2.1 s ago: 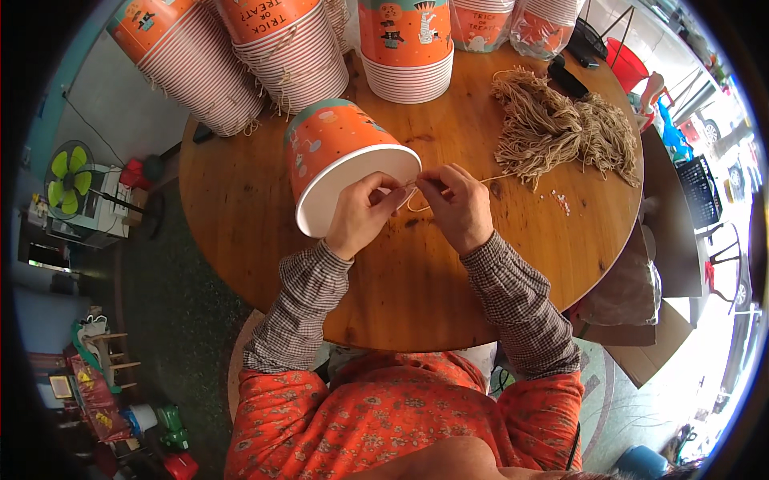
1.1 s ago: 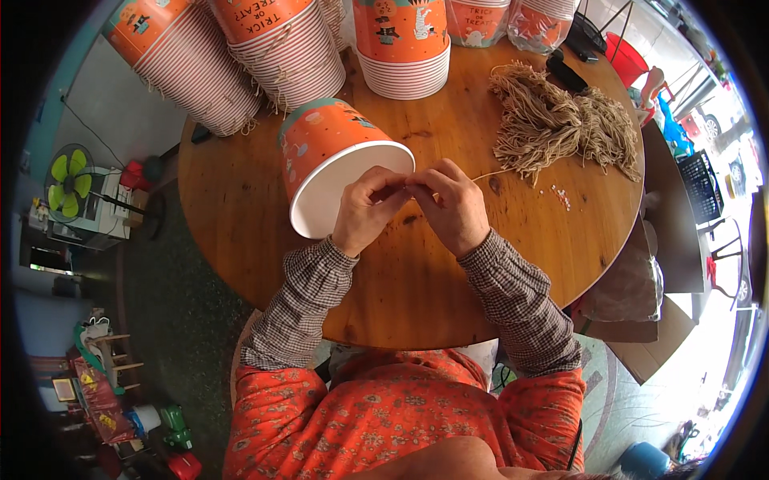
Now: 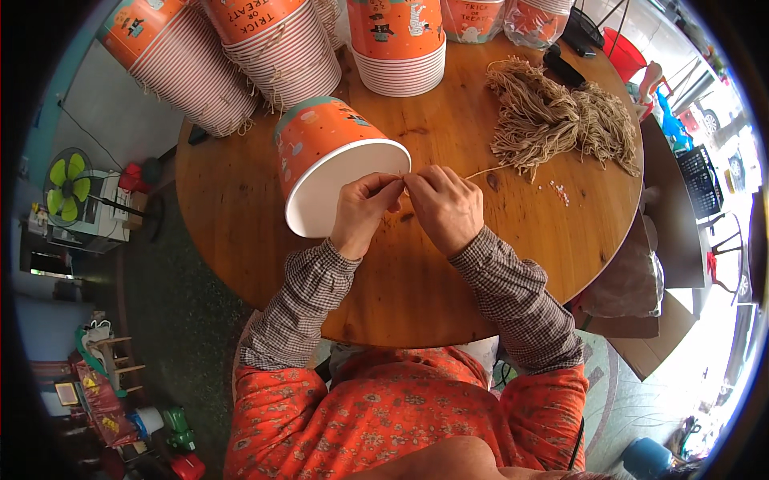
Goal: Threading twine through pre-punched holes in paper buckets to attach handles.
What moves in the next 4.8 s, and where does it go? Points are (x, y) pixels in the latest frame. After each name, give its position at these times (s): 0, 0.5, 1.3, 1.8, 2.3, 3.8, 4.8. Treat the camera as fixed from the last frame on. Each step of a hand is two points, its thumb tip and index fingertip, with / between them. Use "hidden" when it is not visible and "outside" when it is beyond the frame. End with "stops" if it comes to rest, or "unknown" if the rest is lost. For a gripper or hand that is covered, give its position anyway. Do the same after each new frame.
strand of twine: (440, 188) (426, 198) (426, 193) (425, 193) (431, 190) (411, 201) (411, 202)
left hand: (400, 184)/(406, 183) (398, 180)/(406, 179) (393, 179)/(394, 176) (395, 182)/(395, 179) (393, 184)/(396, 177) (385, 177)/(394, 176) (398, 183)/(400, 181)
right hand: (415, 196)/(414, 184) (411, 190)/(415, 183) (408, 193)/(412, 183) (408, 192)/(412, 186) (412, 189)/(415, 182) (407, 186)/(409, 176) (422, 170)/(423, 171)

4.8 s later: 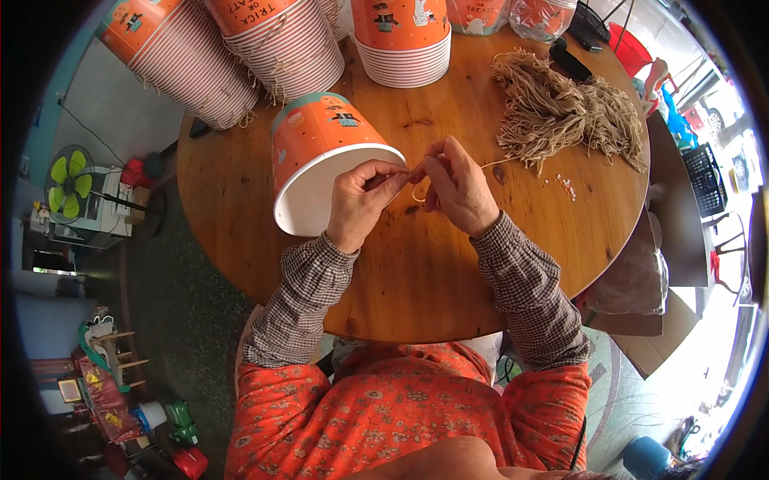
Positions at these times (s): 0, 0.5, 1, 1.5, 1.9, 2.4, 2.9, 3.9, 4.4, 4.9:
orange paper bucket: (332, 162) (334, 163) (339, 163) (327, 169) (331, 166) (333, 164) (314, 159) (414, 169) (399, 158) (386, 142)
strand of twine: (416, 194) (424, 172) (423, 175) (422, 179) (423, 180) (429, 193) (438, 177) (452, 201) (498, 184) (432, 165)
left hand: (402, 175)/(404, 173) (404, 177)/(404, 178) (407, 179)/(404, 167) (406, 183)/(408, 166) (407, 183)/(410, 172) (412, 187)/(418, 176) (395, 164)/(403, 153) (396, 237)/(390, 239) (330, 186)/(327, 184) (451, 235)/(470, 205)
right hand: (427, 162)/(428, 163) (436, 150)/(432, 157) (429, 156)/(427, 159) (417, 179)/(418, 172) (417, 178)/(418, 164) (435, 175)/(430, 154) (470, 176)/(467, 155) (500, 183)/(503, 176) (539, 181)/(543, 182) (526, 148)/(514, 157)

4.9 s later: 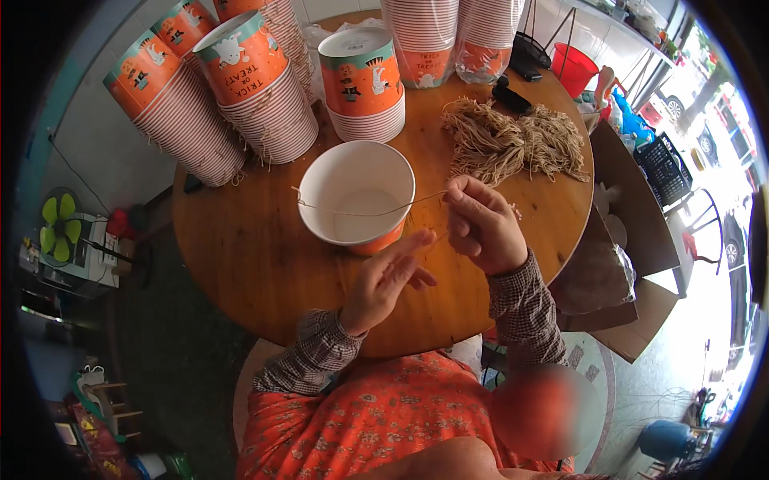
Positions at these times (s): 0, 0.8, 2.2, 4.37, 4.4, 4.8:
orange paper bucket: (358, 198) (358, 198) (358, 198) (367, 231) stops
strand of twine: (392, 210) (382, 212) (385, 210) (387, 191) stops
left hand: (412, 259)/(425, 235) (418, 268)/(425, 280) (415, 253)/(408, 241) (390, 265)/(399, 249) (394, 259)/(404, 242) (415, 247)/(416, 241)
right hand: (458, 188)/(450, 195) (447, 234)/(442, 227) (433, 247)/(432, 246) stops

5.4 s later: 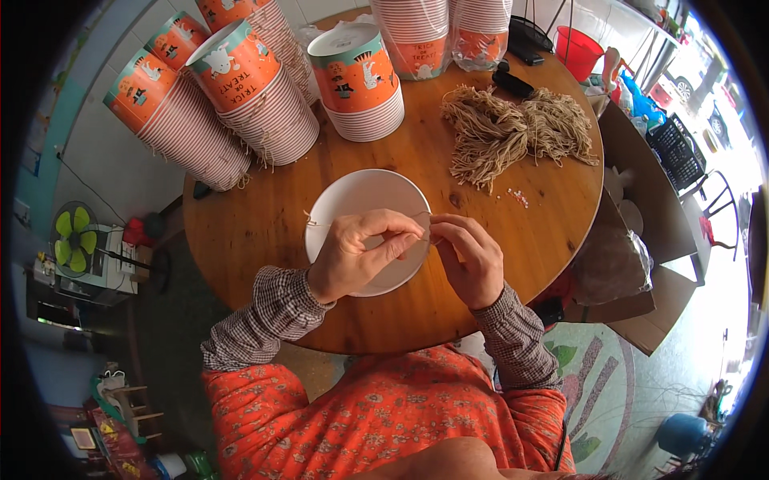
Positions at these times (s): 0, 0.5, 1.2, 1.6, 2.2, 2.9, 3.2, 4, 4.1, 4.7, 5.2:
orange paper bucket: (368, 228) (376, 230) (379, 234) (384, 234) stops
strand of twine: (413, 216) (417, 211) (433, 241) (439, 240) (442, 251) (442, 243) (443, 249) (439, 245) (438, 247) stops
left hand: (410, 241)/(412, 237) (426, 236)/(425, 241) (439, 237)/(443, 243) (440, 247)/(442, 245) (439, 239)/(440, 248) (425, 225)/(440, 243) (443, 256)/(451, 254) (436, 245)/(439, 247) (434, 244)/(434, 246) (436, 249)/(435, 243) (431, 247)/(433, 250)
right hand: (439, 239)/(440, 227) (452, 237)/(449, 225) (468, 239)/(464, 226) (459, 244)/(460, 237) (455, 260)/(456, 251) (460, 255)/(461, 245) (457, 258)/(458, 246) (443, 254)/(451, 246) stops

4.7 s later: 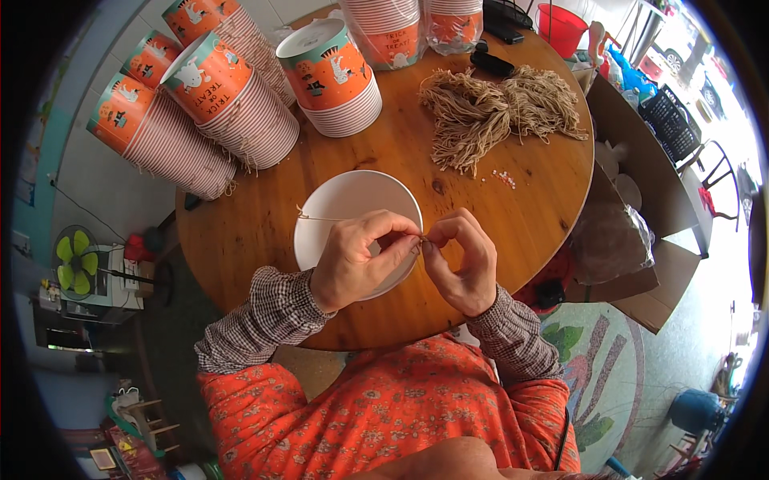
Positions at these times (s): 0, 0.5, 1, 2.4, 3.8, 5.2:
orange paper bucket: (358, 232) (357, 232) (358, 236) (364, 241) (366, 222) (355, 184)
strand of twine: (418, 238) (416, 241) (413, 246) (412, 261) (389, 218) (375, 249)
left hand: (412, 238)/(412, 232) (407, 237)/(410, 240) (402, 224)/(417, 230) (414, 237)/(420, 240) (342, 262)/(347, 253) (337, 235)/(327, 226)
right hand: (428, 247)/(432, 238) (425, 244)/(430, 236) (423, 239)/(427, 226) (434, 226)/(439, 218) (370, 263)/(369, 250) (407, 281)/(389, 252)

